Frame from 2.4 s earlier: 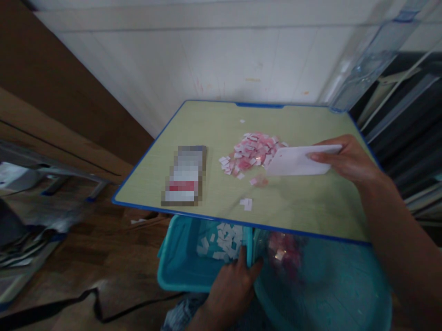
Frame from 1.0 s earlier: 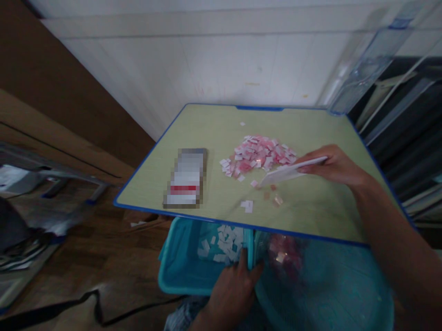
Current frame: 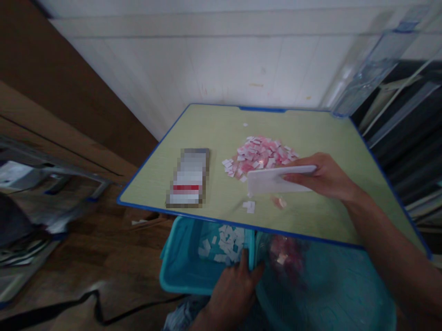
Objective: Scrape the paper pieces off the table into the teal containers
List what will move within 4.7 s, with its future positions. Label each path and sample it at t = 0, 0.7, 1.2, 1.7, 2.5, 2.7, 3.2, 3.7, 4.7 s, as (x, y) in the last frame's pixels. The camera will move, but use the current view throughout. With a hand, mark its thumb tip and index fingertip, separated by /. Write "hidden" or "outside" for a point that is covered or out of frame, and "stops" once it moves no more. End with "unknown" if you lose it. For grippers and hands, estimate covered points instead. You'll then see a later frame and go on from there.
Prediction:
white plastic scraper: (280, 180) (268, 197) (267, 191) (260, 203) (237, 191) (235, 198) (231, 210) (292, 168) (306, 199)
small cluster of white paper pieces: (249, 206) (235, 217) (233, 215) (215, 204) (213, 210) (212, 217) hidden hidden hidden
small cluster of pink paper pieces: (280, 202) (280, 202) (280, 202) (280, 202) (280, 202) (280, 202) (280, 202) (280, 202) (284, 220)
right hand: (283, 180)/(278, 181) (272, 192)/(273, 194) (269, 183)/(271, 188) (262, 198)/(260, 197) (240, 189)/(238, 192) (241, 196)/(236, 193) (241, 209)/(233, 205) (300, 167)/(295, 165) (318, 195)/(309, 196)

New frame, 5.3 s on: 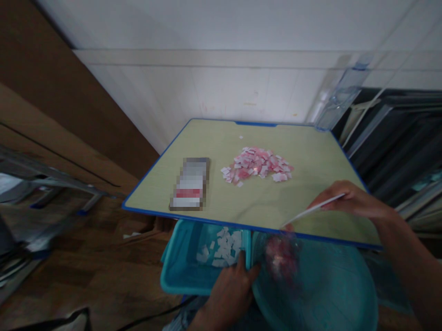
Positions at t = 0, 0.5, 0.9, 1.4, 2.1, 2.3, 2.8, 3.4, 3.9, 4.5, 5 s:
white plastic scraper: (312, 211) (313, 185) (314, 167) (304, 169) (300, 174) (308, 180) (306, 182) (302, 195) (306, 201) (299, 174) (295, 174)
small cluster of white paper pieces: hidden hidden hidden (274, 188) (275, 202) (275, 203) (264, 189) stops

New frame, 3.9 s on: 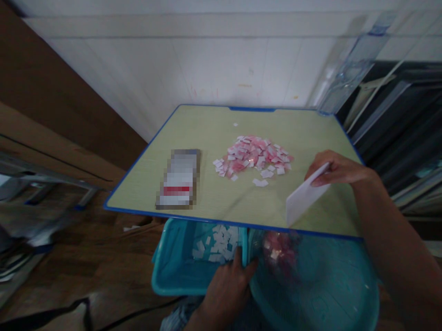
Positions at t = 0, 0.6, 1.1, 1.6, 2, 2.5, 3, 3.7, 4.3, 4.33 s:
white plastic scraper: (307, 195) (300, 165) (295, 166) (295, 162) (300, 168) (311, 170) (278, 176) (298, 164) (308, 164) (309, 164)
small cluster of white paper pieces: (260, 183) (260, 183) (260, 183) (260, 183) (260, 183) (260, 183) (244, 197) (241, 194) stops
right hand: (311, 185)/(306, 186) (307, 160)/(309, 164) (302, 163)/(304, 165) (301, 159)/(305, 162) (306, 161)/(310, 165) (315, 163)/(318, 166) (284, 170)/(285, 171) (298, 156)/(303, 158) (308, 156)/(315, 160) (308, 155)/(316, 159)

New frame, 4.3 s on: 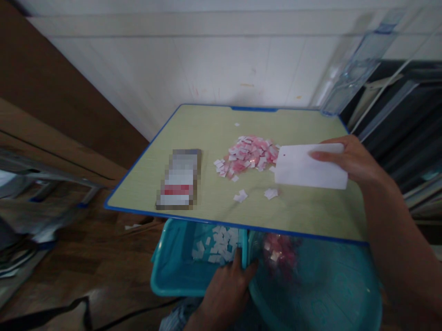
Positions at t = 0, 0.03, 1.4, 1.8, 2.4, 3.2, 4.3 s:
white plastic scraper: (311, 165) (311, 166) (297, 174) (291, 170) (291, 170) (286, 172) (282, 173)
right hand: (310, 157)/(317, 161) (311, 156)/(318, 161) (296, 165)/(302, 169) (292, 161)/(297, 165) (292, 162)/(299, 165) (288, 163)/(293, 166) (286, 166)/(289, 171)

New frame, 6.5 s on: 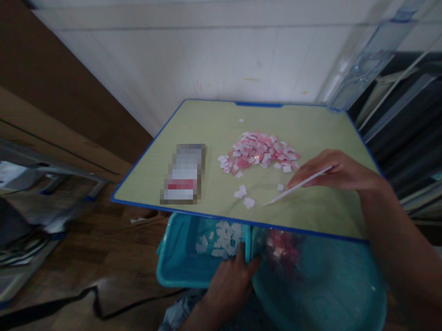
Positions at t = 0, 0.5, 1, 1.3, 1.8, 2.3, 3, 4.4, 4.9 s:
white plastic scraper: (299, 186) (285, 194) (302, 193) (295, 188) (301, 196) (325, 187) (312, 164) (303, 173) (296, 179)
right hand: (303, 186)/(291, 186) (298, 194)/(284, 195) (315, 194)/(300, 196) (308, 189)/(292, 189) (316, 196)/(301, 197) (333, 188)/(320, 189) (319, 168)/(310, 164) (308, 176)/(298, 171) (305, 182)/(291, 179)

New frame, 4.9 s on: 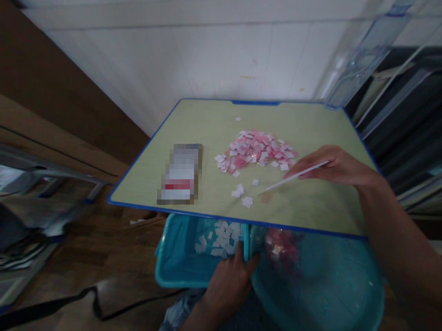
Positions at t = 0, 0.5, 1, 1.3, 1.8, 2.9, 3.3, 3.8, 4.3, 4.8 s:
white plastic scraper: (293, 177) (309, 155) (309, 158) (310, 156) (319, 157) (313, 154) (307, 158) (302, 154) (296, 157) (297, 161)
right hand: (301, 180)/(287, 177) (317, 154)/(315, 153) (318, 158)/(315, 158) (316, 157)/(312, 155) (326, 158)/(326, 159) (317, 151)/(322, 156) (313, 156)/(310, 157) (309, 156)/(305, 155) (307, 158)/(304, 158) (305, 161)/(302, 161)

